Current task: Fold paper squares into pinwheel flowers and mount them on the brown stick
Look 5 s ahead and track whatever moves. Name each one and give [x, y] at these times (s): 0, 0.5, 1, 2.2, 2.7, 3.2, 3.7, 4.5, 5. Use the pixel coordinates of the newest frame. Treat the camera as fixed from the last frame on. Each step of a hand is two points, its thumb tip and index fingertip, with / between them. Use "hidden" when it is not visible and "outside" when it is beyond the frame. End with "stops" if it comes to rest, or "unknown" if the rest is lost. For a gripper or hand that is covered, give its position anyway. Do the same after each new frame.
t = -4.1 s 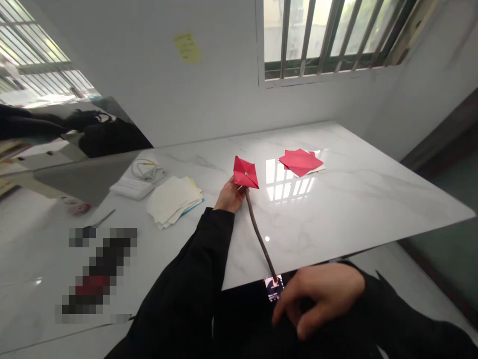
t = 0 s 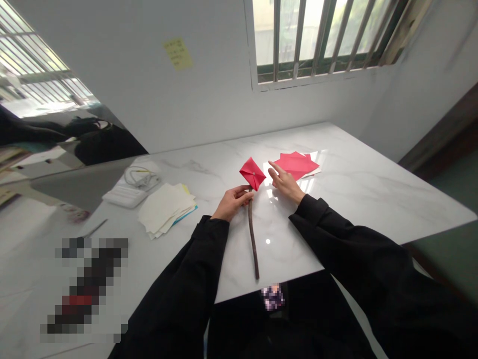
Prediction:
brown stick: [252, 236] [251, 234] [254, 227] [264, 215] [267, 219] [269, 225] [267, 239] [246, 243] [245, 252]
red paper square: [252, 174] [251, 172] [244, 168] [227, 174] [231, 178] [232, 179] [235, 181] [242, 176] [242, 179]
small white-headed pin: hidden hidden [244, 168] hidden hidden [232, 179] [236, 181] [243, 176] [243, 179]
left hand: [255, 193]/[254, 188] [253, 191]/[253, 187] [249, 187]/[247, 183] [226, 177]/[224, 177] [228, 177]/[229, 178] [231, 178]/[231, 180] [236, 181]/[236, 179] [226, 176]/[230, 181] [246, 184]/[239, 187]
right hand: [268, 168]/[266, 172] [268, 169]/[268, 180] [262, 174]/[263, 193] [253, 214]/[255, 222] [252, 180]/[249, 187] [246, 181]/[246, 186] [247, 184]/[249, 185] [253, 174]/[256, 177] [253, 176]/[255, 180]

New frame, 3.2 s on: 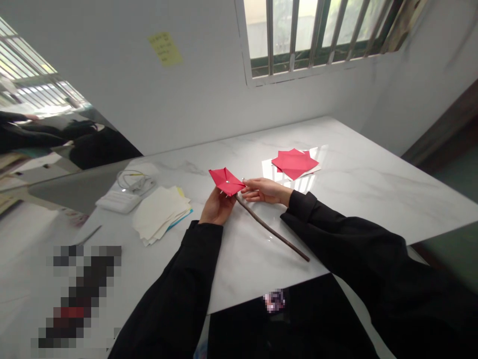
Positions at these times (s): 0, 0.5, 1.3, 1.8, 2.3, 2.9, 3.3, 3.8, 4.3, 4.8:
brown stick: [267, 228] [265, 243] [244, 248] [242, 258] [232, 266] [225, 270] stops
red paper square: [227, 182] [230, 183] [237, 178] [237, 181] [240, 186] stops
small white-headed pin: [227, 182] [232, 183] [239, 178] [239, 181] [242, 186] hidden hidden hidden hidden hidden
left hand: [226, 180]/[226, 182] [231, 183]/[232, 181] [221, 178]/[226, 183] [241, 186]/[235, 189] [244, 189]/[237, 196] [249, 191]/[239, 199] stops
right hand: [242, 183]/[242, 187] [243, 186]/[246, 186] [249, 176]/[253, 178] [249, 177]/[252, 181] [245, 186]/[245, 180] [246, 187]/[245, 186] [245, 187]/[244, 184] [244, 187]/[245, 183] [244, 189]/[244, 188] [245, 187]/[245, 189]

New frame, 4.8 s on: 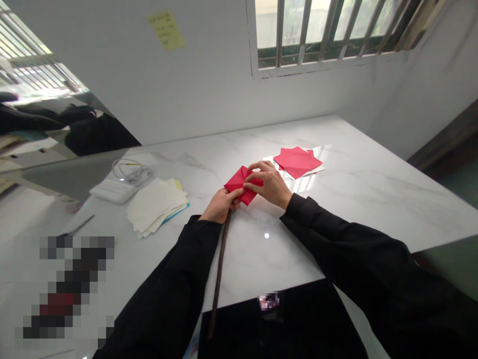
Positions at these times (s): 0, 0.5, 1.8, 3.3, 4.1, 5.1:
brown stick: [220, 267] [219, 268] [231, 263] [236, 249] stops
red paper square: [242, 185] [244, 186] [235, 174] [247, 172] [243, 166] [237, 173]
left hand: [247, 190]/[240, 194] [250, 192]/[241, 196] [244, 182]/[234, 185] [241, 183]/[235, 178] [233, 174]/[234, 173] [224, 182]/[213, 167]
right hand: [245, 184]/[245, 185] [244, 186]/[245, 187] [251, 176]/[249, 171] [261, 172]/[253, 159] [261, 169]/[254, 161] [253, 172]/[253, 167]

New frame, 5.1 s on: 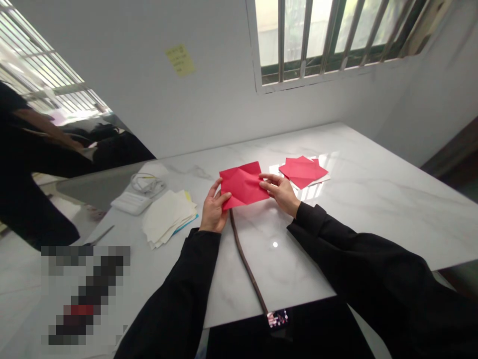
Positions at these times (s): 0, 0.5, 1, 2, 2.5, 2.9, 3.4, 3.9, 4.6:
red paper square: [243, 185] [137, 188] [163, 212] stops
red paper square: [303, 172] [303, 172] [303, 172] [300, 172] [298, 169] [297, 168] [264, 171] [236, 196] [240, 194]
left hand: [231, 193]/[221, 178] [142, 191]/[125, 173] [193, 210]/[183, 199] [227, 190]/[231, 195] [221, 194]/[225, 197] [222, 195]/[227, 199] [228, 191]/[233, 188] [236, 191]/[234, 189] [236, 191]/[234, 184]
right hand: [259, 183]/[258, 177] [257, 184]/[255, 177] [260, 188]/[254, 184] [295, 174]/[299, 170] [287, 177]/[295, 169] [295, 172]/[298, 172] [281, 160]/[274, 166] [255, 183]/[250, 191] [257, 182]/[255, 190]

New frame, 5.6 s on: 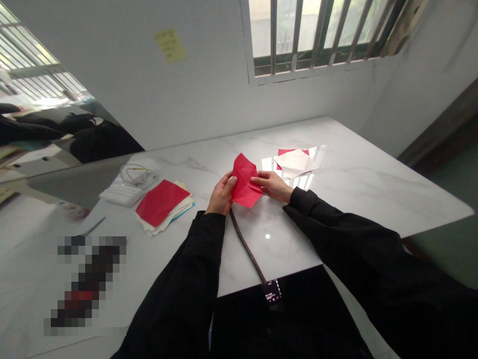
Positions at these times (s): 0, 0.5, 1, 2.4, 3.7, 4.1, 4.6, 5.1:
red paper square: [245, 182] [245, 186] [246, 186] [245, 185] [246, 188] [255, 175] stops
left hand: [238, 178]/[239, 171] [242, 180]/[242, 178] [246, 180]/[245, 184] [244, 180]/[244, 185] [235, 177]/[236, 183] [242, 187]/[238, 174] [250, 187]/[246, 187] [247, 185]/[240, 175]
right hand: [250, 180]/[249, 177] [249, 182]/[248, 178] [249, 183]/[247, 180] [246, 182]/[245, 183] [244, 188]/[247, 190] [254, 173]/[254, 175] stops

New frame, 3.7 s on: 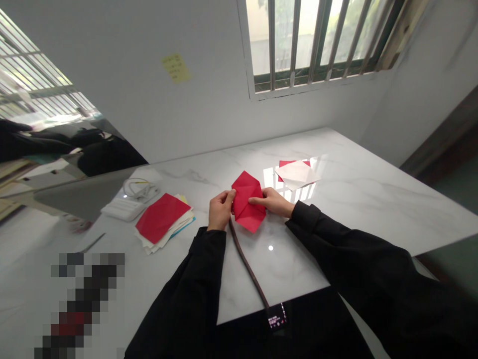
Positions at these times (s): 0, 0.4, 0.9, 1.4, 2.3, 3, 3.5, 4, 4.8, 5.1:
red paper square: [248, 201] [257, 188] [258, 185] [257, 185] [249, 188] [239, 181] stops
left hand: [237, 190]/[238, 196] [244, 201]/[240, 187] [252, 200]/[248, 199] [250, 199]/[243, 187] [251, 197]/[247, 194] [242, 191]/[239, 190] [245, 195]/[236, 183] [246, 193]/[242, 191] [242, 191]/[239, 189] [241, 190]/[238, 188]
right hand: [247, 201]/[249, 203] [257, 186]/[257, 187] [258, 188]/[257, 190] [256, 189]/[256, 189] [253, 189]/[254, 199] [254, 193]/[258, 201] [252, 193]/[258, 200] [251, 198]/[255, 202] [251, 201]/[257, 205] [252, 203]/[258, 206]

